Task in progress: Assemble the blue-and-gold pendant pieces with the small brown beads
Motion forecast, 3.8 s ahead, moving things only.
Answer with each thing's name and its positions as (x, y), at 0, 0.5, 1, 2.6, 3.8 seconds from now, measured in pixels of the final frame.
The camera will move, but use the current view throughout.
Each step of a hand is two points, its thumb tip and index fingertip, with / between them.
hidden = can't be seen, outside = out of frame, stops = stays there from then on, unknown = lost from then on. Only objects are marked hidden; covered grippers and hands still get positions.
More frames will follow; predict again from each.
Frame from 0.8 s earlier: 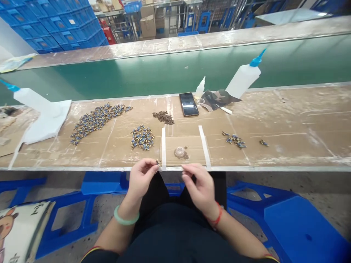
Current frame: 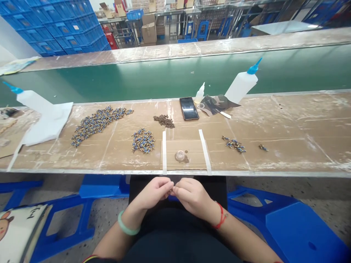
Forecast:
blue-and-gold pendant piece: (173, 189) (186, 185) (203, 164) (217, 158) (203, 167)
left hand: (177, 184)/(168, 194) (184, 180)/(181, 185) (164, 135)/(165, 139) unknown
right hand: (173, 192)/(174, 202) (184, 186)/(181, 182) (202, 162)/(201, 162) (215, 158)/(213, 157) (208, 163)/(204, 166)

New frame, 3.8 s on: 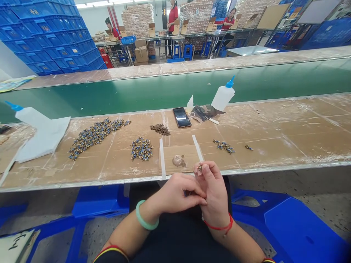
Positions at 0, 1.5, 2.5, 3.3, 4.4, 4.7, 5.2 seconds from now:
blue-and-gold pendant piece: (200, 169) (190, 163) (192, 163) (186, 165) (185, 178) stops
small brown bead: hidden (169, 179) (168, 180) (177, 175) (179, 178) stops
left hand: (210, 203)/(205, 205) (169, 181)/(168, 180) (168, 183)/(167, 183) (180, 176)/(177, 176) (183, 183)/(178, 180) stops
right hand: (203, 164)/(200, 168) (189, 163)/(189, 164) (191, 163)/(191, 166) (186, 163)/(184, 166) (185, 177)/(181, 176) (185, 178)/(182, 177) (183, 180)/(181, 178)

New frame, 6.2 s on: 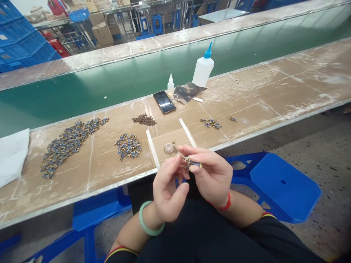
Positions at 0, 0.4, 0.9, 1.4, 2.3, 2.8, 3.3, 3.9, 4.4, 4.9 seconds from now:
blue-and-gold pendant piece: (191, 163) (193, 166) (193, 167) (195, 166) (190, 150) (220, 131) (216, 126) hidden hidden hidden
blue-and-gold pendant piece: hidden hidden hidden hidden hidden hidden hidden (133, 160) (133, 163) (153, 164)
blue-and-gold pendant piece: (233, 119) (233, 119) (233, 119) (233, 119) (233, 119) (233, 119) (233, 119) (224, 119) (216, 118) hidden
left hand: (186, 185)/(180, 156) (193, 193)/(181, 159) (193, 194)/(179, 162) (196, 203)/(178, 161) (195, 187)/(180, 146) (133, 162)/(128, 154) (131, 161)/(131, 159) (134, 162)/(134, 162) (132, 165)/(132, 167) (150, 164)/(153, 165)
right hand: (188, 167)/(190, 160) (187, 171)/(191, 163) (189, 170)/(189, 166) (192, 172)/(196, 167) (191, 151)/(189, 147) (220, 135)/(219, 132) (219, 128)/(218, 123) (205, 130)/(210, 116) (205, 133)/(205, 127) (179, 163)/(171, 160)

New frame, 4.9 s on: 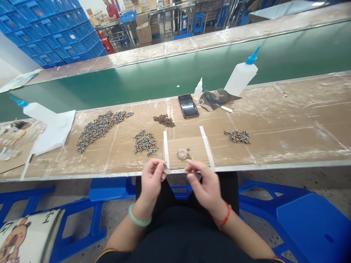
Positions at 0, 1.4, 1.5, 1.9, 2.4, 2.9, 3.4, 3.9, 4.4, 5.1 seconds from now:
blue-and-gold pendant piece: (163, 163) (201, 165) (204, 163) (204, 163) (204, 163) (203, 163) (204, 163) (204, 160) (189, 126) (191, 134)
right hand: (189, 171)/(182, 165) (200, 165)/(196, 164) (202, 164)/(198, 163) (203, 163)/(199, 162) (203, 163)/(199, 162) (201, 162)/(198, 162) (203, 162)/(200, 160) (202, 157)/(199, 156) (190, 126)/(187, 122) (191, 131)/(188, 132)

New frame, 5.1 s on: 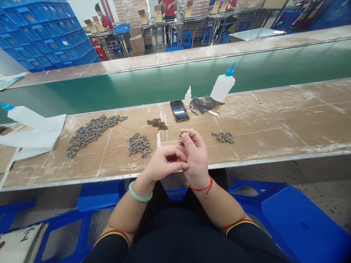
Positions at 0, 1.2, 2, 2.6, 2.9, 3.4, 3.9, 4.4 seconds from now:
blue-and-gold pendant piece: (182, 135) (191, 146) (191, 143) (209, 142) (209, 143) (207, 144) (188, 156) (190, 155)
small brown bead: hidden (168, 165) (187, 171) (202, 176) (192, 172) (176, 164) (163, 170) (169, 174)
left hand: (194, 170)/(184, 165) (168, 169)/(167, 166) (196, 179)/(189, 177) (202, 173)/(202, 174) (203, 177)/(203, 180) (175, 164)/(179, 169) (160, 169)/(163, 170) (167, 174)/(170, 175)
right hand: (182, 133)/(179, 134) (191, 146)/(188, 144) (193, 142)/(191, 141) (211, 143)/(207, 141) (211, 143)/(208, 142) (207, 145)/(205, 143) (186, 156)/(186, 157) (188, 156)/(188, 158)

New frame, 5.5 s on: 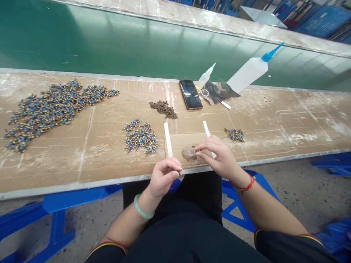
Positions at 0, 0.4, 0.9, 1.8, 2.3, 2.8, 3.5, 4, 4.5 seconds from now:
blue-and-gold pendant piece: (197, 151) (201, 151) (209, 162) (209, 180) (206, 179) (210, 169) (212, 158) (221, 146) (236, 150)
small brown bead: (180, 173) (180, 168) (199, 164) (198, 178) (196, 176) (204, 167) (207, 156) (217, 145) (231, 147)
left hand: (179, 175)/(179, 174) (180, 168)/(180, 168) (196, 168)/(198, 164) (197, 183)/(201, 180) (193, 179)/(200, 175) (195, 176)/(207, 168) (202, 176)/(205, 156) (188, 168)/(187, 148) unknown
right hand: (196, 152)/(195, 154) (201, 151)/(199, 150) (214, 159)/(206, 160) (218, 185)/(207, 177) (215, 182)/(204, 175) (219, 174)/(206, 167) (219, 159)/(210, 155) (221, 146)/(220, 143) (230, 152)/(232, 150)

